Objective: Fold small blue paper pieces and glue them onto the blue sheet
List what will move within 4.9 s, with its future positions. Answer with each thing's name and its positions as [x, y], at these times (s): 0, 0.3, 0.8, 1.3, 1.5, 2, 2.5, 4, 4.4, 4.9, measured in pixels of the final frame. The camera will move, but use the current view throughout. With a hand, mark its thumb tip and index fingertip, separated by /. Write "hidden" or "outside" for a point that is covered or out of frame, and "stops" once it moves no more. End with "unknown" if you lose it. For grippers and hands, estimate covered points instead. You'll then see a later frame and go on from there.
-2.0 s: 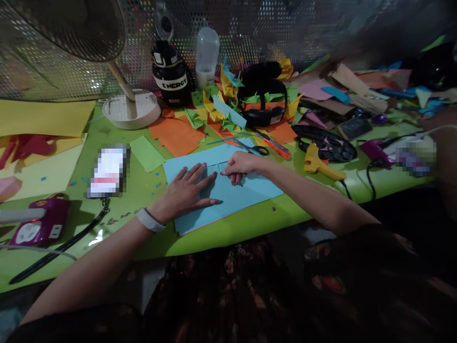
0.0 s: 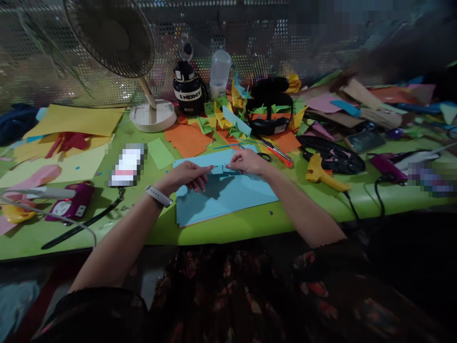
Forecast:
folded light blue paper piece: [219, 170] [222, 162] [218, 157] [216, 153] [214, 152] [219, 153] [224, 160] [222, 157] stops
left hand: [217, 168]/[209, 182] [220, 157]/[223, 165] [222, 161]/[219, 162] [211, 155]/[205, 164] [210, 154]/[205, 163] [217, 159]/[215, 161] [209, 157]/[217, 157] [221, 169]/[217, 164] [218, 164]/[218, 158] [218, 161]/[219, 165]
right hand: [225, 168]/[232, 167] [226, 162]/[234, 161] [228, 159]/[231, 154] [234, 145]/[247, 124] [219, 161]/[224, 149] [219, 156]/[230, 164] [224, 163]/[229, 164] [220, 162]/[231, 170] stops

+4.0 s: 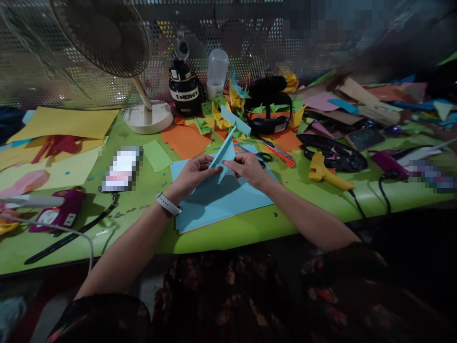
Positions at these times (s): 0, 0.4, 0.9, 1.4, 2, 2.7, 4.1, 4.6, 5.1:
folded light blue paper piece: [223, 157] [224, 156] [224, 156] [224, 157] [218, 167] [222, 182] [224, 178] stops
left hand: [222, 170]/[217, 165] [219, 165]/[218, 159] [218, 161]/[220, 166] [221, 168]/[221, 165] [218, 170]/[213, 172] [216, 189]/[221, 182] [225, 201]/[231, 183] stops
right hand: [220, 162]/[232, 170] [221, 160]/[232, 169] [220, 161]/[232, 170] [221, 162]/[232, 170] [232, 171]/[223, 163] [229, 182]/[228, 181] [229, 180]/[230, 178] stops

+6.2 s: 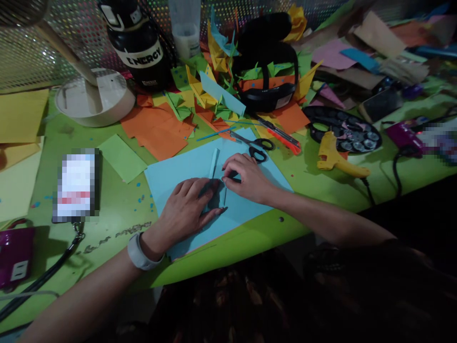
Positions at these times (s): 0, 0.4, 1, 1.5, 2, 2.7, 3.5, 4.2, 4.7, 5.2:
left hand: [221, 211]/[218, 185] [220, 211]/[219, 185] [220, 210]/[219, 186] [220, 210]/[220, 184] [219, 211]/[218, 186] [220, 211]/[220, 184] [219, 205]/[218, 186] [219, 206]/[217, 186] [218, 207]/[218, 187] [223, 185]/[204, 185]
right hand: [226, 178]/[227, 179] [221, 177]/[226, 177] [222, 176]/[226, 179] [227, 169]/[229, 174] [221, 175]/[226, 179] [226, 168]/[228, 172] [223, 175]/[224, 172] [220, 183]/[230, 184] [221, 182]/[235, 184] [223, 182]/[235, 184]

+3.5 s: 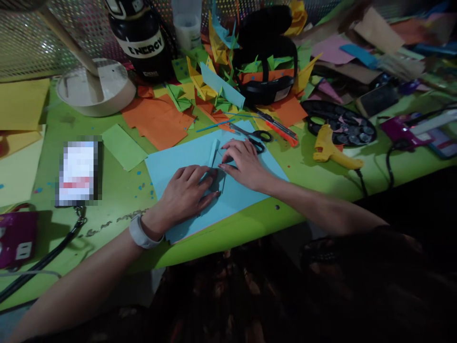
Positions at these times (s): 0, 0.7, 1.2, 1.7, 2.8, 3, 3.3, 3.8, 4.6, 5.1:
folded light blue paper piece: [217, 170] [216, 171] [216, 171] [214, 176] [213, 178] stops
left hand: [217, 193]/[216, 175] [217, 194]/[215, 176] [216, 195]/[216, 176] [221, 173]/[202, 173] [210, 178]/[197, 176] [212, 179]/[198, 180] [218, 176]/[200, 181] [217, 178]/[199, 183] [212, 179]/[204, 184] [216, 185]/[201, 188]
right hand: [221, 165]/[222, 162] [219, 173]/[228, 173] [219, 172]/[233, 173] [221, 172]/[233, 173] [220, 173]/[233, 174] [220, 171]/[234, 174] [220, 170]/[233, 173] [221, 169]/[233, 174] [213, 168]/[228, 177] [221, 178]/[223, 177]

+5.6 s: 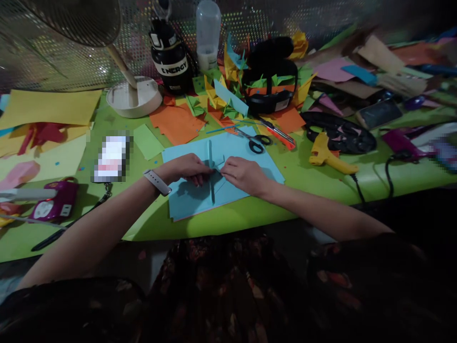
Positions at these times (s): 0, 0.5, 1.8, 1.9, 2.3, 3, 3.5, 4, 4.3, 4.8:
left hand: [218, 175]/[205, 181] [218, 173]/[204, 180] [224, 170]/[206, 182] [225, 170]/[206, 182] [221, 170]/[206, 183] [222, 169]/[205, 183] [221, 173]/[206, 184] [220, 187]/[219, 174] [214, 180]/[218, 172] [218, 182]/[215, 173]

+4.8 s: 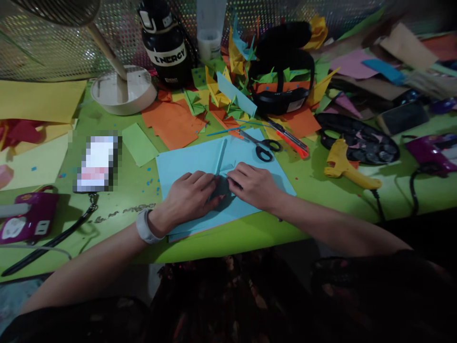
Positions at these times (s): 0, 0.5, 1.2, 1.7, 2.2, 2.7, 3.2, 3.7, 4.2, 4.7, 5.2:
left hand: [221, 195]/[216, 184] [219, 194]/[219, 182] [220, 191]/[218, 181] [218, 190]/[221, 176] [225, 195]/[225, 176] [226, 196]/[224, 176] [227, 197]/[225, 176] [228, 197]/[224, 177] [228, 197]/[226, 176] [227, 196]/[225, 175] [223, 173]/[215, 166]
right hand: [230, 178]/[230, 179] [231, 180]/[226, 178] [232, 180]/[228, 179] [233, 185]/[230, 184] [234, 191]/[233, 189] [225, 178]/[237, 189] [228, 181]/[236, 189] stops

